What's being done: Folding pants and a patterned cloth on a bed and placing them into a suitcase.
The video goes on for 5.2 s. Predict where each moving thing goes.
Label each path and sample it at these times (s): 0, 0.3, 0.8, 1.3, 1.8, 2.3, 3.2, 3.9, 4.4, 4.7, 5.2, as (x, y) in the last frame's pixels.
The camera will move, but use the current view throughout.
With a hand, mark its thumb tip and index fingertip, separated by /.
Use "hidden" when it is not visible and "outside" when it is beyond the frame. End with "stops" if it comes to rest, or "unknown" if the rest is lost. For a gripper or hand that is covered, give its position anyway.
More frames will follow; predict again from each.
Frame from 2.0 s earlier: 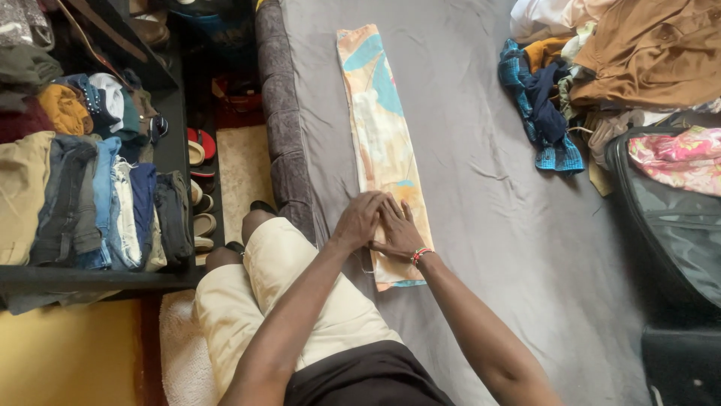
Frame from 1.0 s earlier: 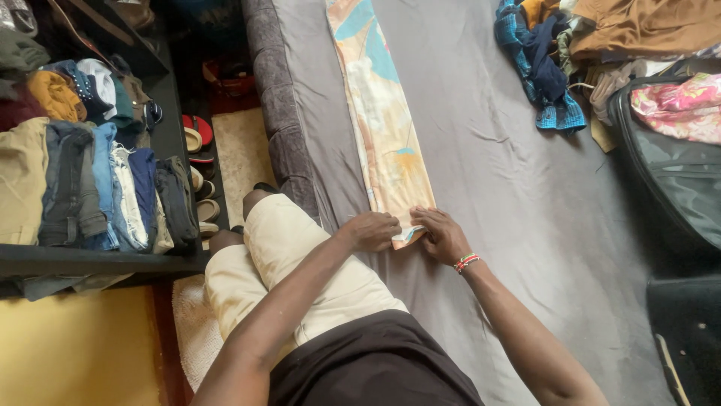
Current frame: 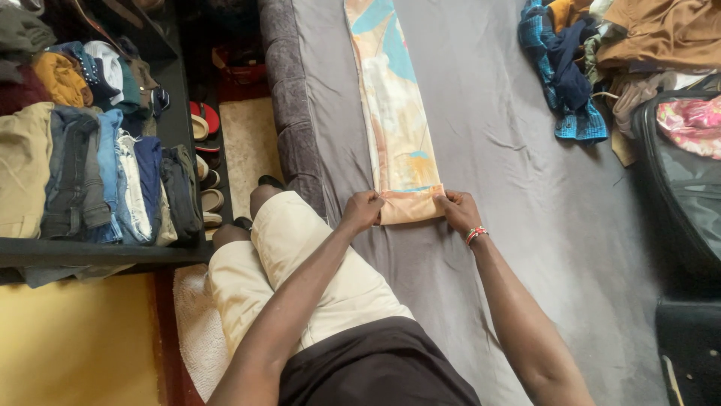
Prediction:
peach and turquoise patterned cloth: (395, 115) (395, 116) (396, 107) (394, 100) (391, 102) (391, 110) (386, 103) (385, 105) (383, 101) (386, 108) (386, 111)
left hand: (383, 199)/(382, 205) (384, 200)/(380, 198) (390, 226)/(414, 201) (385, 210)/(404, 190) (383, 200)/(394, 192) (372, 186)/(368, 188) (397, 219)/(402, 186) (369, 200)/(388, 180) (365, 183)/(369, 177) (368, 180)/(364, 179) (372, 183)/(360, 159)
right hand: (436, 193)/(429, 198) (434, 193)/(432, 207) (439, 193)/(454, 184) (424, 212)/(414, 191) (426, 200)/(422, 195) (422, 183)/(417, 189) (412, 185)/(422, 179) (409, 207)/(398, 176) (427, 194)/(411, 180) (418, 177)/(413, 173) (414, 176)/(411, 172)

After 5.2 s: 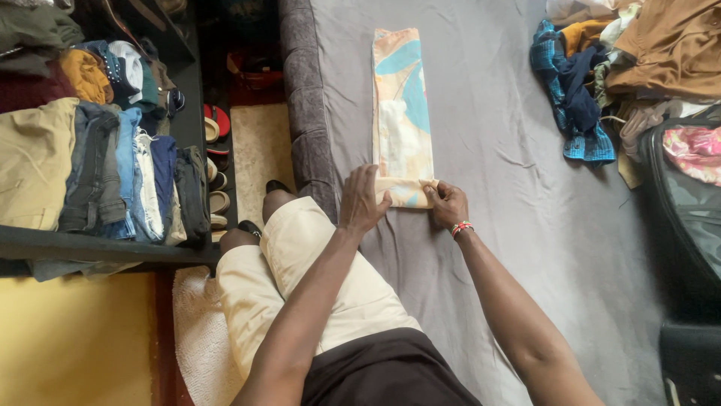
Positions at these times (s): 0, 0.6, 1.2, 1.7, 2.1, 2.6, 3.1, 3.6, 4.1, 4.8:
peach and turquoise patterned cloth: (402, 122) (399, 118) (401, 121) (402, 131) (403, 135) (403, 127) (404, 132) (406, 137) (406, 143) (404, 144)
left hand: (385, 192)/(374, 168) (396, 216)/(405, 186) (374, 195)/(392, 184) (377, 190)/(381, 185) (381, 185)/(367, 164) (402, 210)/(410, 186) (379, 195)/(396, 178) (377, 188)/(384, 180) (380, 182)/(367, 172) (403, 213)/(407, 185)
right hand: (427, 187)/(424, 183) (415, 216)/(412, 189) (429, 201)/(415, 183) (420, 194)/(418, 195) (421, 191)/(421, 189) (422, 193)/(431, 167) (424, 203)/(411, 178) (427, 192)/(421, 185) (423, 181)/(424, 181) (411, 209)/(415, 176)

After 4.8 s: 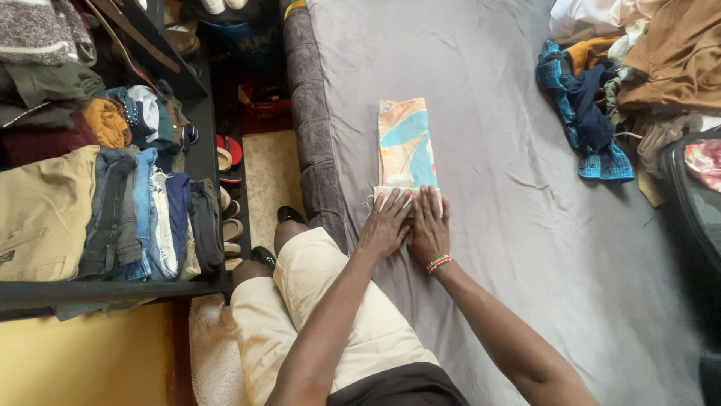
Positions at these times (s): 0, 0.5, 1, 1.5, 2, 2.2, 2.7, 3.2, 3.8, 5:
peach and turquoise patterned cloth: (406, 159) (401, 153) (402, 159) (402, 171) (404, 171) (401, 170) (407, 167) (404, 170) (403, 180) (402, 183)
left hand: (407, 227)/(410, 199) (393, 214)/(399, 186) (374, 201)/(383, 189) (380, 195)/(374, 197) (388, 200)/(378, 175) (404, 219)/(409, 191) (408, 221)/(413, 197) (387, 211)/(404, 191) (383, 200)/(389, 194) (397, 213)/(400, 190)
right hand: (415, 223)/(417, 191) (417, 212)/(408, 183) (428, 208)/(414, 193) (420, 200)/(420, 200) (418, 196)/(425, 194) (415, 197)/(421, 194) (414, 218)/(413, 190) (418, 210)/(411, 190) (427, 208)/(420, 196) (413, 190)/(430, 180)

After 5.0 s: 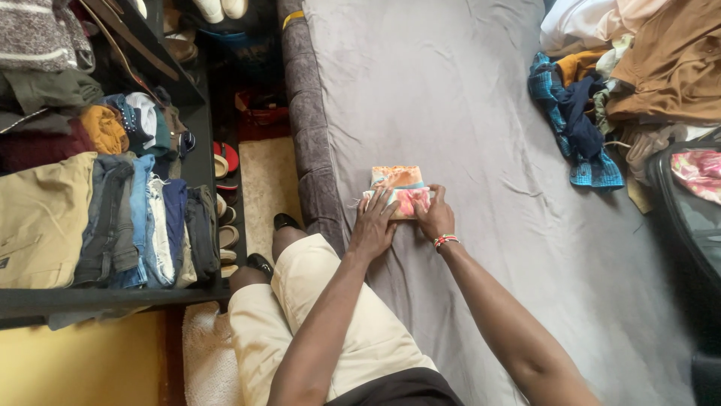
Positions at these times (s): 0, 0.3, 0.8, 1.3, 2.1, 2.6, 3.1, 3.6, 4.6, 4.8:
peach and turquoise patterned cloth: (400, 194) (398, 194) (393, 198) (391, 190) (392, 183) (385, 164) (361, 90) outside outside outside
left hand: (396, 224)/(398, 201) (396, 228)/(399, 204) (377, 217)/(386, 196) (378, 198)/(366, 187) (362, 183)/(351, 188) (383, 168)/(379, 167) (359, 89)/(339, 73) outside outside outside
right hand: (412, 201)/(428, 191) (414, 215)/(411, 198) (415, 217)/(405, 193) (406, 193)/(405, 180) (400, 193)/(403, 190) (395, 176)/(402, 171) (371, 90)/(374, 93) outside outside outside

